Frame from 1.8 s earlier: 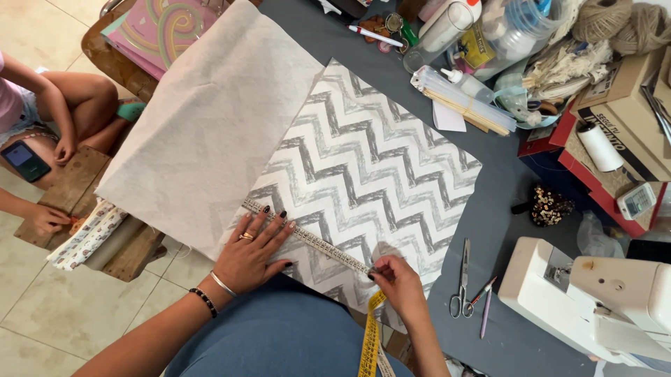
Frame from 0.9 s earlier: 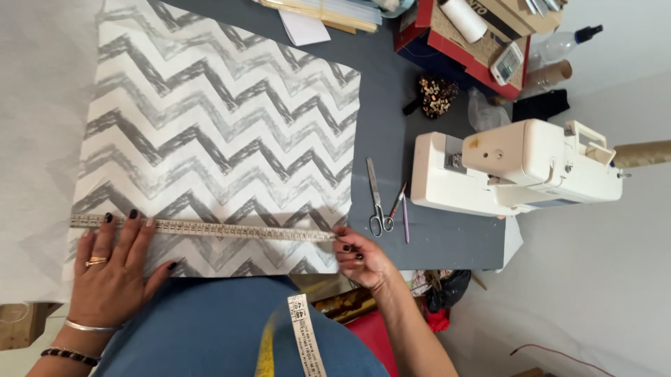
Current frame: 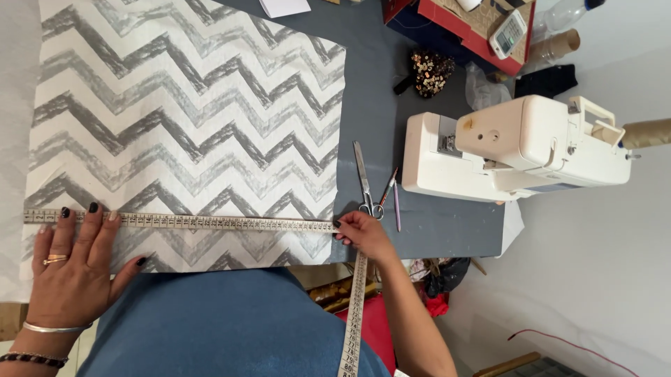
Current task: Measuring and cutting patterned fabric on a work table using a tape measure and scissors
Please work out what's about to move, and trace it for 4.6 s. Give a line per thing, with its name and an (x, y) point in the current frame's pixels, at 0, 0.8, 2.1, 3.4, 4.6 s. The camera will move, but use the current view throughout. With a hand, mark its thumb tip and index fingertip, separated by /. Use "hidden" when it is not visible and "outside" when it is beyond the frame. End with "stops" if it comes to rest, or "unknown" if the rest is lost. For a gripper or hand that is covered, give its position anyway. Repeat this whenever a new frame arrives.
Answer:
white and yellow tape measure: (257, 224) (252, 224) (251, 226) (251, 225) (279, 134)
left hand: (141, 262)/(115, 215) (141, 262)/(112, 217) (134, 266)/(108, 221) (133, 265)/(106, 220) (150, 152)/(125, 106)
right hand: (340, 225)/(338, 226) (340, 229)/(346, 229) (340, 230)/(345, 230) (339, 230)/(343, 230) (348, 149)/(354, 152)

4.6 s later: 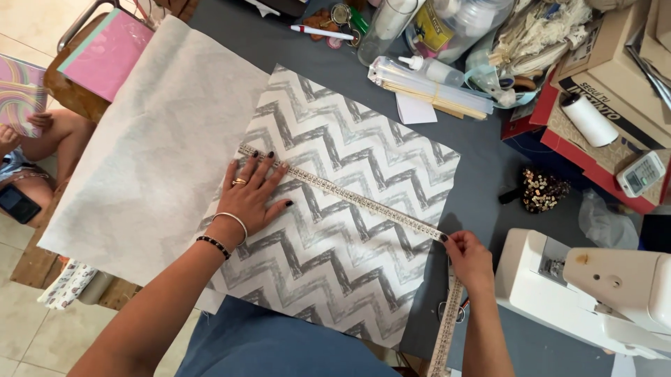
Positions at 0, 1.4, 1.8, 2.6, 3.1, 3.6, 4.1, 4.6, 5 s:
white and yellow tape measure: (388, 212) (380, 205) (383, 204) (399, 186) (408, 150) (415, 146) (405, 139) stops
left hand: (290, 203)/(285, 166) (288, 201)/(281, 160) (289, 201)/(281, 158) (303, 172)/(297, 134) (314, 132)/(307, 97) (315, 128)/(314, 97) (313, 126)/(309, 90) stops
right hand: (445, 239)/(449, 243) (444, 234)/(446, 236) (444, 234)/(446, 237) (453, 212)/(456, 211) (457, 180)/(459, 181) (465, 172)/(467, 173) stops

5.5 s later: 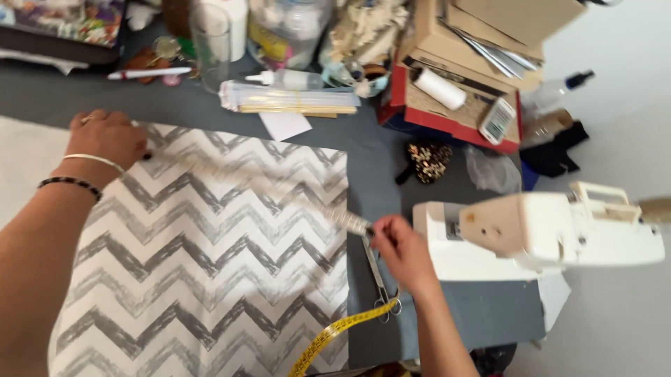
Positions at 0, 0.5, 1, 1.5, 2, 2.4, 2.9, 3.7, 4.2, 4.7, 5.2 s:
white and yellow tape measure: (335, 215) (275, 276) (283, 287) (281, 284) (279, 291) (281, 291) (282, 296) (209, 297) (207, 297) (164, 295) (164, 291)
left hand: (142, 147)/(142, 145) (274, 159)/(271, 142) (287, 195)/(298, 167) (286, 180)/(295, 156) (286, 177)/(294, 155) (286, 177)/(292, 157) (287, 179)/(293, 160) (221, 197)/(227, 168) (226, 223)/(238, 189) (176, 201)/(181, 162) (174, 190)/(182, 154)

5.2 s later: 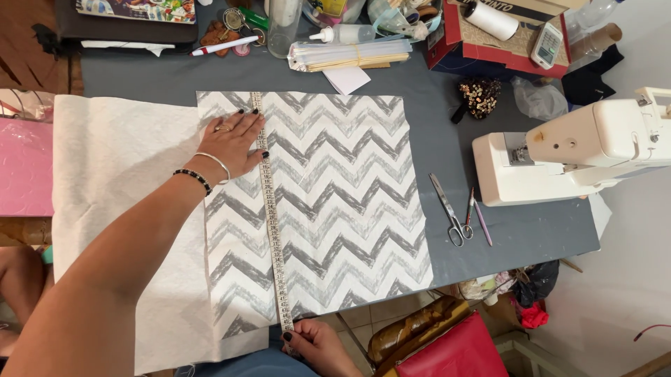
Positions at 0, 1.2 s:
left hand: (262, 151)/(261, 118) (273, 163)/(270, 115)

